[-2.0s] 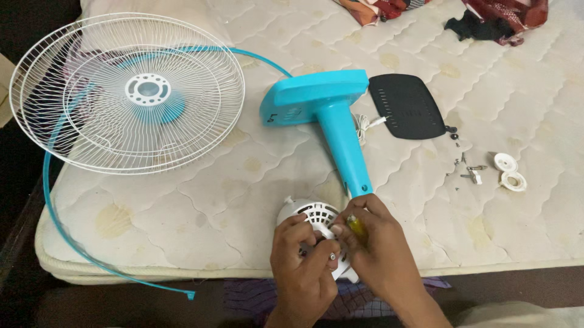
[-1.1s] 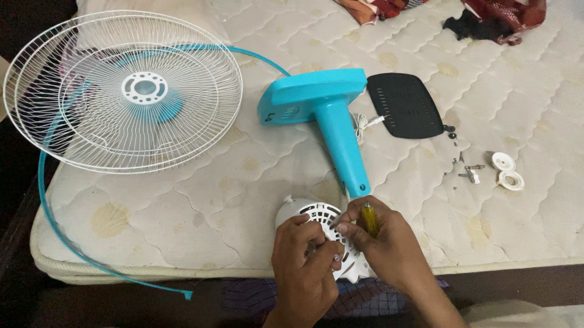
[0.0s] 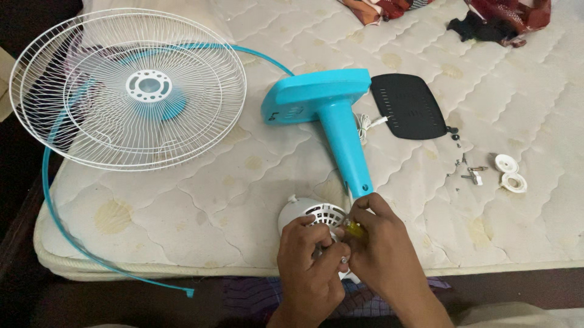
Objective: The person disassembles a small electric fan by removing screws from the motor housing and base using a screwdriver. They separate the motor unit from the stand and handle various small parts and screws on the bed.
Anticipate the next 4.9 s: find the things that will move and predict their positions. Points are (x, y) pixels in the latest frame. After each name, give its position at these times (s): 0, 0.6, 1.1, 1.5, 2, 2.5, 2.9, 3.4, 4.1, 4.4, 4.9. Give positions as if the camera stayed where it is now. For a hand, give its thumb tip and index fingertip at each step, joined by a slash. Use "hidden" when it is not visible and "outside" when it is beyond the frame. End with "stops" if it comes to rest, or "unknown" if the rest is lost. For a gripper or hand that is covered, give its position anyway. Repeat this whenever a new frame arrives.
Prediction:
yellow screwdriver: (354, 230) (377, 219) (365, 222) (352, 228) (359, 225) (359, 226) (367, 224) (368, 228) (370, 226) (359, 232) (363, 231)
left hand: (345, 256)/(345, 253) (333, 255)/(340, 249) (339, 256)/(342, 251) (341, 259)/(342, 255) (338, 256)/(341, 254) (339, 259)/(342, 253) (335, 258)/(340, 255) (331, 255)/(336, 247) (332, 257)/(338, 251) (321, 261)/(328, 246) (340, 246)/(324, 236)
right hand: (343, 234)/(349, 223) (347, 226)/(350, 221) (342, 230)/(347, 226) (349, 239)/(342, 222) (337, 228)/(345, 221) (339, 233)/(343, 221) (341, 229)/(346, 222) (340, 236)/(339, 217) (338, 233)/(340, 223) (332, 240)/(326, 222) (339, 227)/(335, 215)

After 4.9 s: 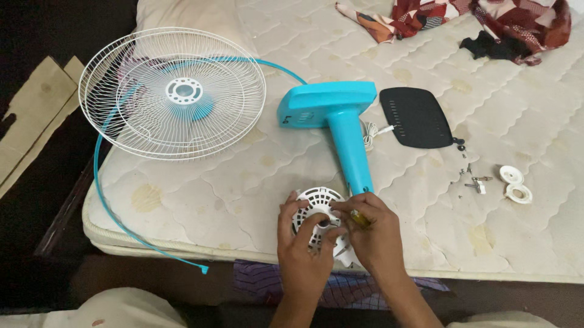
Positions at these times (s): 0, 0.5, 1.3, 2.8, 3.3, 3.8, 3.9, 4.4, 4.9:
white fan motor housing: (319, 221) (326, 214) (324, 202) (328, 209) stops
yellow screwdriver: (360, 219) (355, 216) (348, 215) (375, 208) stops
left hand: (337, 230)/(324, 220) (342, 217)/(339, 211) (334, 199)/(336, 200) (331, 203)/(330, 206) (333, 204)/(336, 204) (328, 208)/(332, 207) (329, 208)/(333, 210) (330, 211)/(334, 211) (330, 214)/(333, 214)
right hand: (339, 215)/(336, 203) (347, 215)/(345, 199) (341, 209)/(344, 192) (346, 200)/(345, 200) stops

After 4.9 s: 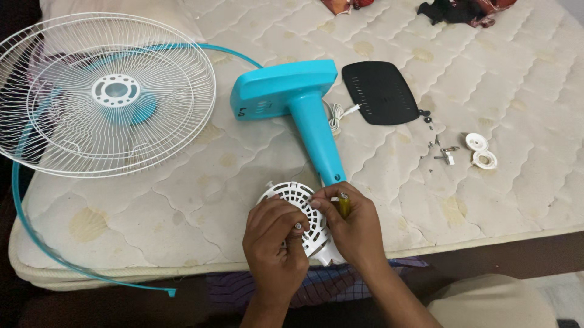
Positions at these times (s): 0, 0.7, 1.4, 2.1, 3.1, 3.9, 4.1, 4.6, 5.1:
yellow screwdriver: (344, 207) (343, 207) (331, 209) (331, 202) (352, 194) (342, 192) (342, 192) (335, 200) (327, 208)
right hand: (314, 201)/(315, 202) (314, 207)/(313, 208) (313, 211)/(314, 204) (312, 209)/(320, 204) (350, 187)/(355, 171) (344, 195)/(354, 172) (342, 197)/(351, 173) (326, 204)/(333, 176) (320, 215)/(331, 193)

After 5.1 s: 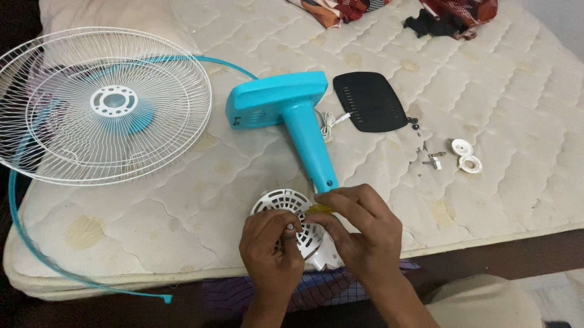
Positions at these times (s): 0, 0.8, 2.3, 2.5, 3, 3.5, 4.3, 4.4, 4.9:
yellow screwdriver: (318, 210) (308, 212) (303, 219) (305, 218) (310, 215) (302, 223) (310, 218) (309, 217) (307, 213)
left hand: (289, 225)/(295, 226) (289, 225)/(294, 227) (287, 222)/(294, 221) (290, 220)/(295, 223) (295, 223)/(299, 222) (294, 242)/(292, 231) (298, 232)/(297, 222) stops
right hand: (312, 217)/(322, 195) (319, 221)/(315, 198) (295, 225)/(302, 208) (295, 225)/(303, 205) (298, 221)/(307, 204) (297, 240)/(300, 216) (305, 231)/(309, 204) (303, 232)/(305, 206) (304, 225)/(305, 210)

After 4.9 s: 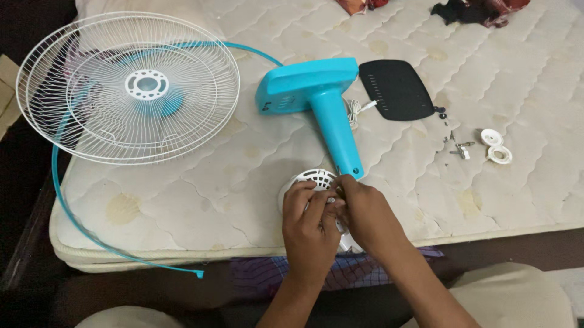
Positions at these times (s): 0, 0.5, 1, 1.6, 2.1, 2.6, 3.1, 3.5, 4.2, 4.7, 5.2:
yellow screwdriver: (339, 190) (340, 187) (337, 185) (334, 191) (337, 192) (348, 183) (348, 177) (345, 182) (345, 186) stops
left hand: (329, 205)/(331, 195) (334, 198)/(332, 191) (334, 195)/(329, 189) (333, 196)/(322, 191) (334, 196)/(325, 191) (327, 194)/(323, 191) (305, 191)/(314, 190) (309, 197)/(318, 197) (314, 201)/(320, 199) (315, 203)/(322, 203) (312, 205)/(322, 204)
right hand: (336, 202)/(337, 186) (331, 200)/(335, 185) (327, 193)/(333, 181) (326, 198)/(329, 182) (326, 200)/(327, 184) (337, 185)/(339, 177) (328, 176)/(323, 178) (326, 182)/(321, 184) (326, 189)/(324, 189) stops

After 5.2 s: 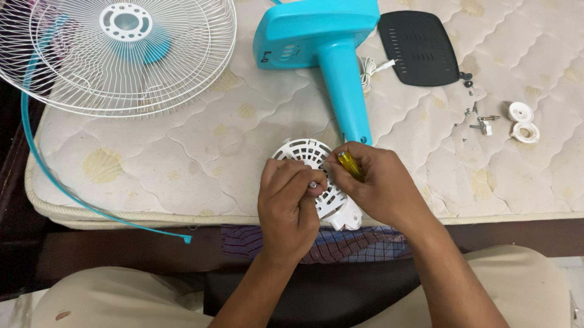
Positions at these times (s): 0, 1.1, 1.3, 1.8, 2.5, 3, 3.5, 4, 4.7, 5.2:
yellow screwdriver: (350, 166) (363, 163) (366, 160) (345, 175) (390, 148) (351, 153) (340, 160) stops
right hand: (329, 169)/(329, 166) (332, 162)/(337, 167) (338, 162)/(337, 166) (322, 177)/(328, 171) (377, 135)/(367, 124) (347, 159)/(356, 125) (341, 162)/(341, 135) (341, 163)/(342, 137) (340, 165)/(339, 142) (339, 164)/(338, 131)

